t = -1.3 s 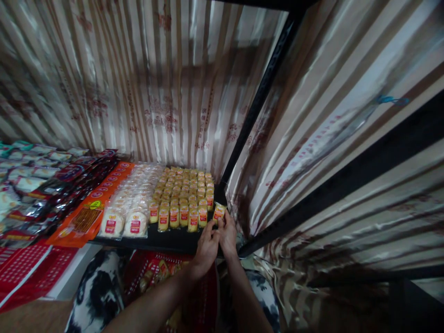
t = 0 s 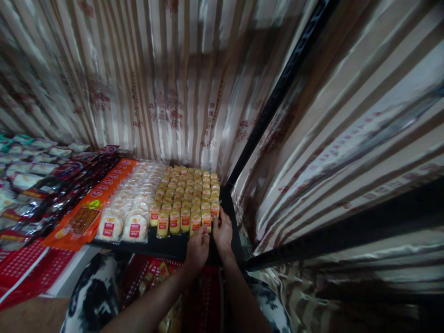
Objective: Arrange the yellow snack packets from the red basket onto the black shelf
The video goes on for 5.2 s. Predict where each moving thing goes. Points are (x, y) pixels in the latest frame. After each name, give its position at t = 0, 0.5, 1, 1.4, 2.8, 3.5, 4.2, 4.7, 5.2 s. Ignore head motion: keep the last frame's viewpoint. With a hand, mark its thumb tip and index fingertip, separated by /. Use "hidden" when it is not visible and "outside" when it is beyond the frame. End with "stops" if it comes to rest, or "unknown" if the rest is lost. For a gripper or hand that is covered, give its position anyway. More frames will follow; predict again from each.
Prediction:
yellow snack packet: hidden hidden hidden hidden hidden (176, 289) (187, 293) (203, 269) (219, 221)
left hand: (206, 234)/(209, 227) (207, 234)/(211, 226) (207, 239)/(212, 228) (198, 278)/(208, 276) (175, 304)/(176, 295) (175, 295)/(173, 274) (176, 293)/(180, 282) (196, 283)/(201, 260) (219, 226)/(218, 216)
right hand: (217, 216)/(220, 207) (216, 217)/(218, 207) (219, 218)/(223, 209) (216, 261)/(212, 256) (174, 312)/(172, 294) (184, 305)/(184, 291) (201, 300)/(199, 281) (210, 269)/(215, 243) (225, 222)/(227, 214)

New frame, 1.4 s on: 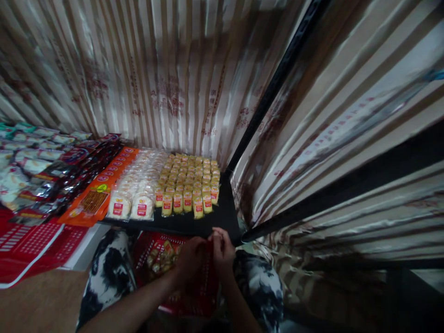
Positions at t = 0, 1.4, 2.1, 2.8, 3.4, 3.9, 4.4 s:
yellow snack packet: hidden hidden (181, 258) (192, 259) (206, 239) (220, 200) (231, 180)
left hand: (201, 249)/(209, 247) (180, 272)/(180, 266) (181, 261)/(178, 246) (183, 256)/(186, 249) (200, 249)/(204, 233) (220, 205)/(219, 196) (230, 179)/(231, 177)
right hand: (217, 234)/(213, 231) (180, 278)/(177, 265) (189, 268)/(188, 259) (204, 263)/(202, 250) (212, 238)/(216, 218) (226, 200)/(227, 194) (235, 185)/(238, 177)

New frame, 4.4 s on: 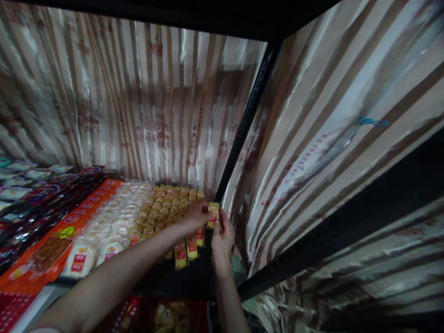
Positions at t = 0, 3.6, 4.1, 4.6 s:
yellow snack packet: (213, 215) (207, 197) stops
left hand: (212, 214)/(212, 211) outside unknown
right hand: (217, 220)/(221, 210) outside (169, 315)/(162, 315) unknown

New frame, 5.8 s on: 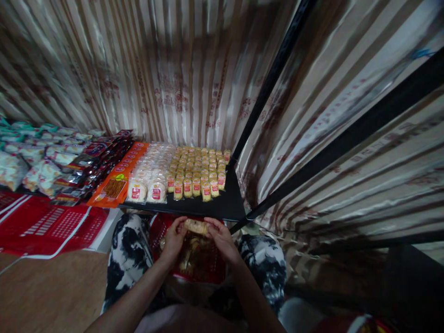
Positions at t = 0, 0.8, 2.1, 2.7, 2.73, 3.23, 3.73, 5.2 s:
yellow snack packet: (197, 227) (206, 217) (234, 156) (231, 158) (231, 158) (231, 157) (229, 162) (229, 162)
left hand: (190, 226)/(187, 220) (203, 214)/(201, 217) (236, 153)/(239, 148) (231, 155)/(232, 155) (231, 155)/(232, 155) (236, 160)/(238, 160) (225, 202)/(231, 197) (185, 248)/(191, 239)
right hand: (206, 224)/(204, 220) (215, 211)/(212, 214) (231, 177)/(232, 174) (227, 178)/(227, 176) (227, 178)/(227, 176) (228, 180)/(230, 176) (226, 201)/(224, 188) (191, 239)/(187, 238)

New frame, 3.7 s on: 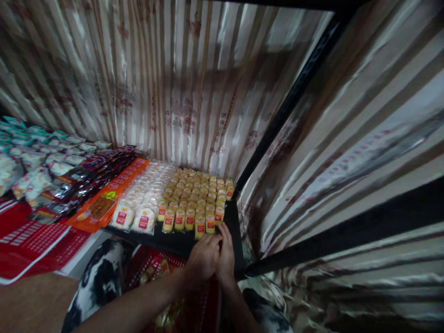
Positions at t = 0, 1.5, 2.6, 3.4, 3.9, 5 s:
yellow snack packet: hidden hidden (182, 270) (195, 271) (213, 234) (236, 190)
left hand: (217, 248)/(225, 241) (164, 296)/(174, 283) (182, 273)/(182, 262) (191, 256)/(194, 256) (215, 240)/(211, 235) (236, 191)/(238, 185)
right hand: (219, 244)/(219, 226) (172, 285)/(169, 281) (188, 287)/(186, 271) (209, 274)/(208, 258) (219, 233)/(226, 220) (230, 208)/(240, 202)

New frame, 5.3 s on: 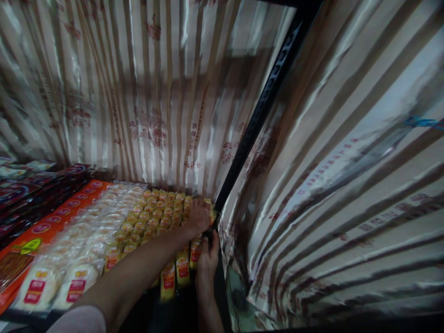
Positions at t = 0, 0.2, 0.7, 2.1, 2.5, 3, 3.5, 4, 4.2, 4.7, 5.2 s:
yellow snack packet: (168, 281) (168, 281) hidden (174, 246) (214, 232) (216, 222) (211, 221) (210, 222) (207, 229) stops
left hand: (210, 217)/(213, 212) (209, 217)/(211, 210) (181, 259)/(191, 251) (172, 258)/(165, 235) (210, 232)/(213, 216) (212, 228)/(219, 221) (208, 221)/(212, 217) (208, 226)/(212, 219) (200, 237)/(206, 232) (131, 283)/(132, 265) (134, 280)/(131, 268)
right hand: (206, 239)/(214, 230) (206, 239)/(212, 230) (204, 252)/(209, 236) (182, 273)/(183, 254) (214, 259)/(222, 245) (213, 254)/(222, 241) (208, 252)/(214, 241) (210, 254)/(215, 242) (206, 258)/(212, 243) (157, 297)/(151, 279) (146, 303)/(137, 284)

